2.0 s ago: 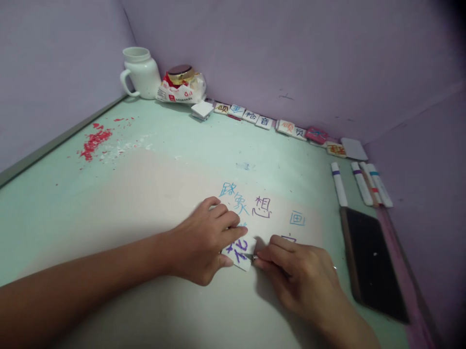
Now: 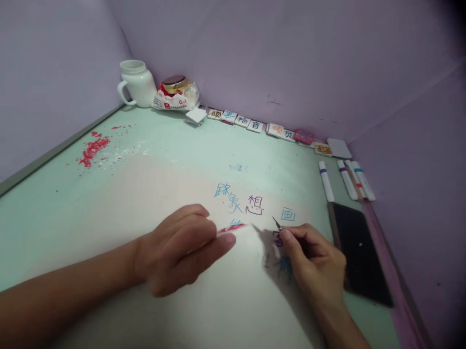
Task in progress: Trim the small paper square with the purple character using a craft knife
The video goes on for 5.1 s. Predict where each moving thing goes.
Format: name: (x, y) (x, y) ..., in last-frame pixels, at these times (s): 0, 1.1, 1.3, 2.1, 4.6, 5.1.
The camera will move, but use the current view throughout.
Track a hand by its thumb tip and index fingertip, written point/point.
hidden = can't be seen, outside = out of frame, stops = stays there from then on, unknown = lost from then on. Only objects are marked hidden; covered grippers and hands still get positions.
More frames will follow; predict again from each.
small paper square with purple characters: (232, 228) (233, 234) (234, 231) (230, 277) (385, 248) (295, 241)
silver craft knife: (285, 236) (278, 231) (278, 231) (310, 273) (324, 287) (294, 276)
left hand: (218, 235)/(230, 235) (212, 241)/(237, 246) (211, 240)/(242, 245) (217, 276)/(239, 270) (264, 268)/(270, 241) (267, 239)/(270, 210)
right hand: (280, 231)/(278, 237) (277, 228)/(275, 233) (276, 229)/(274, 233) (269, 257)/(259, 240) (377, 259)/(356, 251) unknown

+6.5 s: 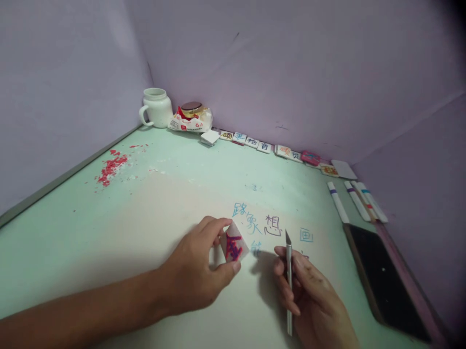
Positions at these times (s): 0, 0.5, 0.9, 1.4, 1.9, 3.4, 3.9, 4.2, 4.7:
silver craft knife: (289, 279) (290, 284) (287, 284) (277, 274) (256, 283) (252, 268) (252, 269) (253, 268) (249, 265)
left hand: (227, 258)/(235, 229) (219, 270)/(226, 239) (223, 269)/(227, 239) (215, 265)/(234, 237) (227, 273)/(234, 241) (225, 270)/(237, 242) stops
right hand: (290, 258)/(275, 251) (287, 258)/(268, 254) (286, 258)/(269, 255) (273, 279)/(264, 267) (258, 287)/(249, 271) (265, 270)/(249, 264) (260, 269)/(252, 272) (266, 272)/(251, 264) (274, 277)/(254, 272)

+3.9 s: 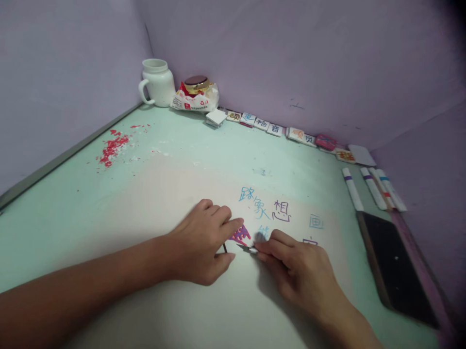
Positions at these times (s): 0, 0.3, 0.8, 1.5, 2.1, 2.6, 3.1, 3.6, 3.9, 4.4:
small paper square with purple characters: (238, 237) (237, 236) (239, 236) (239, 237) (238, 237) (238, 238) (238, 237) (238, 237) (224, 258) (225, 252)
silver craft knife: (258, 253) (259, 252) (255, 249) (256, 254) (267, 276) (263, 265) (259, 258) (260, 268) (299, 265) (287, 262)
left hand: (230, 252)/(243, 226) (230, 252)/(243, 226) (230, 252)/(244, 226) (231, 251)/(243, 227) (231, 252)/(242, 228) (230, 251)/(245, 227) (230, 251)/(244, 228) (229, 250)/(244, 227) (231, 224)/(241, 228) (238, 267)/(215, 248)
right hand: (266, 253)/(257, 255) (273, 256)/(257, 248) (282, 261)/(260, 255) (265, 254)/(257, 256) (273, 275)/(261, 270) (271, 265)/(257, 256) (273, 264)/(258, 253) (270, 270)/(257, 263) (293, 265)/(285, 256) (284, 263)/(277, 254)

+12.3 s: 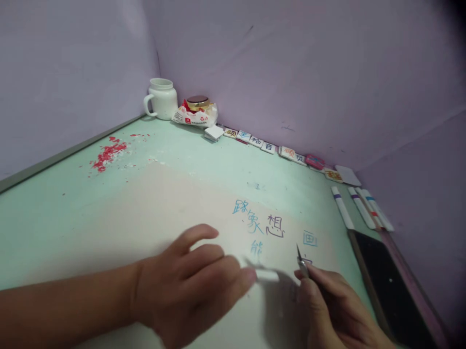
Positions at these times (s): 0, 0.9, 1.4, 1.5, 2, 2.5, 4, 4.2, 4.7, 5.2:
small paper square with purple characters: (262, 275) (239, 275) stops
silver craft knife: (307, 275) (300, 272) (263, 292) (256, 296) (255, 294) (254, 295) (253, 298) (252, 298) (256, 302) (264, 308)
left hand: (226, 280)/(252, 270) (226, 296)/(241, 269) (224, 301)/(242, 264) (224, 301)/(242, 262) (225, 301)/(242, 263) (225, 302)/(242, 262) (227, 309)/(241, 263) stops

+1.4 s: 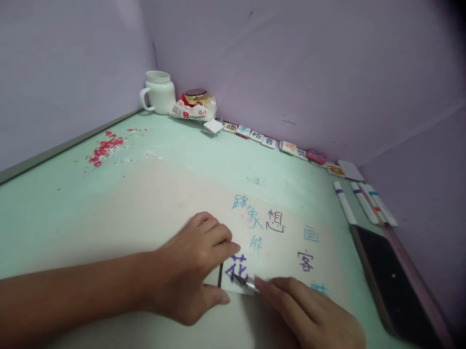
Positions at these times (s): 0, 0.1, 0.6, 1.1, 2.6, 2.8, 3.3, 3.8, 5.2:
silver craft knife: (262, 287) (254, 291) (253, 288) (252, 290) (251, 293) (250, 292) (254, 297) (262, 303) (259, 313)
left hand: (222, 296)/(240, 259) (221, 296)/(240, 257) (223, 296)/(240, 257) (223, 297)/(240, 257) (224, 303)/(239, 257) (224, 303)/(239, 257) (226, 304)/(238, 255) stops

